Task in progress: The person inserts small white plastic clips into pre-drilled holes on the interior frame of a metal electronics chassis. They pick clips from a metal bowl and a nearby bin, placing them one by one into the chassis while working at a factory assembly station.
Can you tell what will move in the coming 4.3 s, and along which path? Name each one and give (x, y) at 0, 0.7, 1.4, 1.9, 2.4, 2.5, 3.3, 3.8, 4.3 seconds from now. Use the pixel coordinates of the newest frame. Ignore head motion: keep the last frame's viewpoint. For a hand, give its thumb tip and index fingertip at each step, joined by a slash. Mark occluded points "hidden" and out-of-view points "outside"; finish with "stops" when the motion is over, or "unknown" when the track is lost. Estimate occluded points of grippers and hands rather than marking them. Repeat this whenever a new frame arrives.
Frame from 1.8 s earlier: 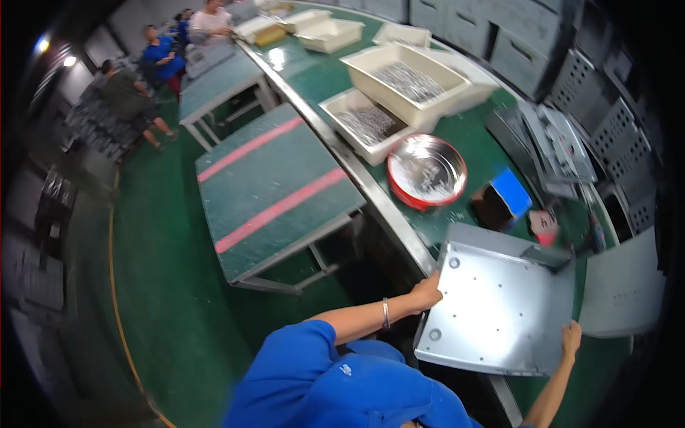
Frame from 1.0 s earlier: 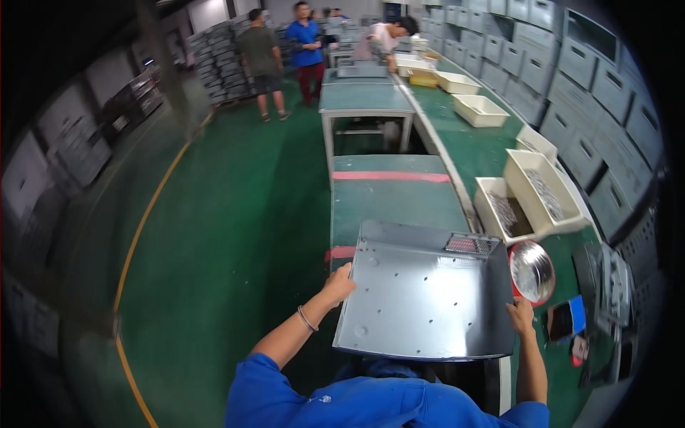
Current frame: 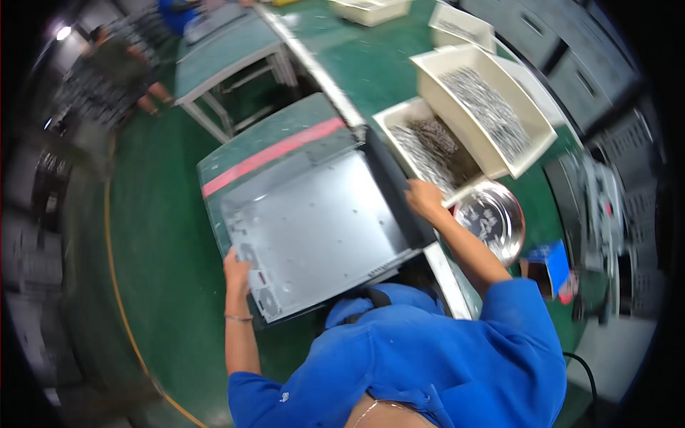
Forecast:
gray metal chassis: (319, 227) (322, 227) (323, 227) (323, 225) (341, 222) (341, 222) (351, 220) (336, 219) (312, 228)
handful of white plastic clips: hidden hidden hidden (458, 240) (481, 241) (479, 243) (468, 247) (459, 241) hidden
left hand: (249, 263)/(249, 246) (237, 262)/(225, 249) (233, 260)/(224, 250) (236, 258)/(229, 248) (280, 242)/(274, 227) (342, 248)/(341, 236) (388, 284)/(389, 276) (393, 277)/(394, 266) (361, 305)/(366, 302)
right hand: (409, 192)/(411, 189) (448, 173)/(444, 168) (469, 232)/(468, 220) (455, 237)/(455, 237) (489, 232)/(483, 232) (485, 233)/(481, 228) (471, 232)/(465, 227) (461, 224)/(459, 233) (338, 150)/(346, 159)

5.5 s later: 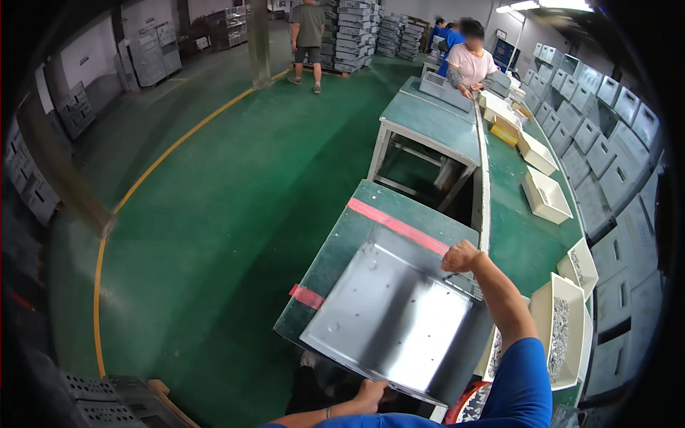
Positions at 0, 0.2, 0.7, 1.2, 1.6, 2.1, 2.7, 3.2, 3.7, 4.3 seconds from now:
gray metal chassis: (393, 319) (386, 300) (358, 228) (373, 286) (399, 310) (405, 319) (406, 313) stops
handful of white plastic clips: hidden hidden hidden hidden hidden hidden (450, 352) (448, 360) (448, 359) (455, 376)
left hand: (390, 379)/(393, 379) (360, 368)/(365, 369) (281, 215)/(282, 221) (371, 206)/(366, 207) (418, 237)/(417, 240) (422, 253)/(422, 255) (443, 347)/(451, 343) (442, 363)/(445, 360) (444, 363)/(447, 361) (474, 312)/(474, 311)
right hand: (444, 267)/(452, 265) (443, 249)/(452, 248) (432, 256)/(441, 265) (382, 350)/(372, 363) (372, 366)/(358, 381) (386, 374)/(385, 396) (466, 344)/(466, 337) (462, 350)/(460, 346) (458, 350)/(458, 346) (468, 364)/(465, 363)

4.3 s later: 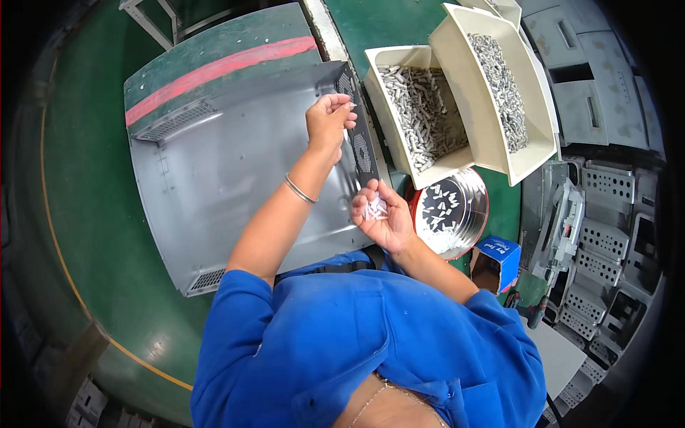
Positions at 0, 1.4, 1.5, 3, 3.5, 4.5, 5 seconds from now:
handful of white plastic clips: (375, 209) (369, 203) (370, 202) (399, 224) (397, 224) (400, 224) hidden
left hand: (350, 103)/(350, 100) (345, 118)/(349, 121) (348, 127)/(352, 128) (370, 188)/(368, 186) (373, 188)/(371, 186) (375, 184)/(375, 194) (385, 213)/(384, 209)
right hand: (384, 182)/(376, 185) (370, 183)/(356, 180) (371, 182)/(359, 181) (399, 204)/(390, 213) (399, 202)/(390, 212) (401, 202)/(392, 206) (396, 199)/(385, 214)

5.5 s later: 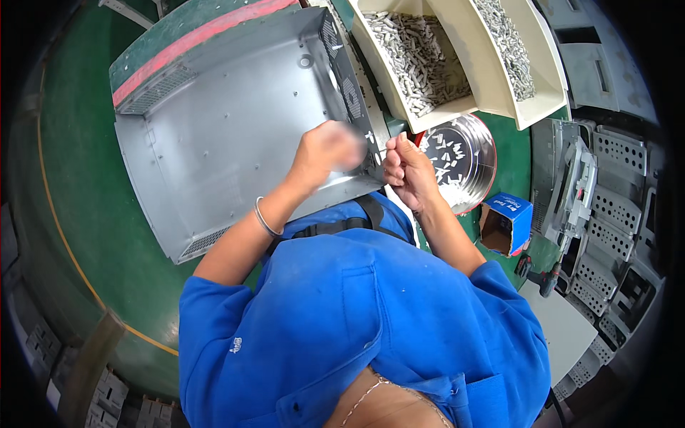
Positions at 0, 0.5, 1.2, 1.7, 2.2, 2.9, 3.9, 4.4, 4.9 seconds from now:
left hand: (353, 141)/(352, 143) (353, 152)/(356, 148) (350, 155)/(352, 146) (350, 152)/(353, 147) (353, 156)/(354, 151) (355, 163)/(349, 160) (345, 165)/(346, 163) stops

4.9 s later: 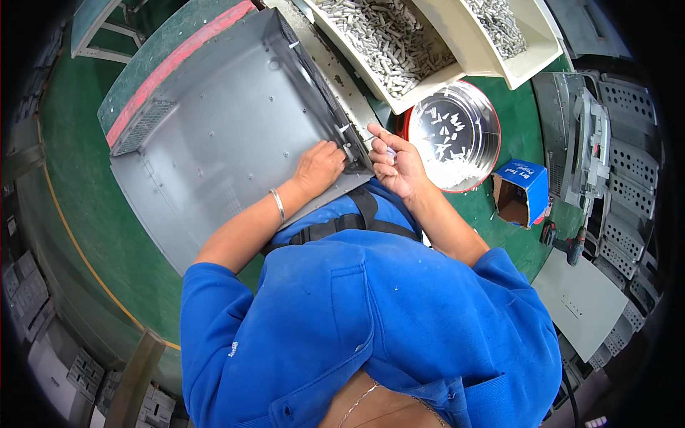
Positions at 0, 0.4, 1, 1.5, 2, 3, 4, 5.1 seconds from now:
left hand: (342, 163)/(341, 158) (344, 163)/(343, 158) (339, 163)/(339, 161) (344, 165)/(342, 160) (345, 168)/(342, 161) (344, 174)/(355, 161) (332, 163)/(331, 159) (341, 169)/(333, 167)
right hand: (383, 134)/(371, 128) (383, 134)/(372, 128) (384, 134)/(371, 129) (383, 134)/(371, 129) (384, 134)/(372, 129) (350, 162)/(348, 174) (382, 131)/(375, 141) (389, 138)/(374, 135)

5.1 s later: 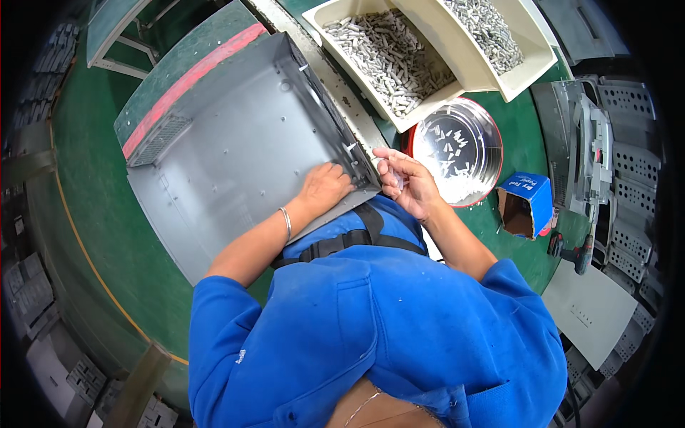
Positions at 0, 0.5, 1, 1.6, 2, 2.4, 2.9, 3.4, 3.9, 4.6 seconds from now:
handful of white plastic clips: (397, 179) hidden hidden (395, 177) (394, 175) (394, 174) (397, 179) (356, 183) (305, 189) (305, 188)
left hand: (349, 187)/(341, 185) (364, 182)/(366, 165) (355, 180)/(356, 176) (353, 180)/(353, 177) (357, 181)/(354, 177) (358, 182)/(357, 175) (354, 181)/(353, 176) (325, 159)/(354, 162) (297, 167)/(311, 168) (296, 170)/(310, 172)
right hand: (393, 155)/(379, 153) (377, 160)/(365, 177) (408, 139)/(401, 155) (390, 151)/(386, 163) (389, 152)/(385, 163) (397, 155)/(382, 154) (397, 157)/(386, 158) (330, 200)/(321, 191) (376, 170)/(366, 163) (361, 159)/(356, 148)

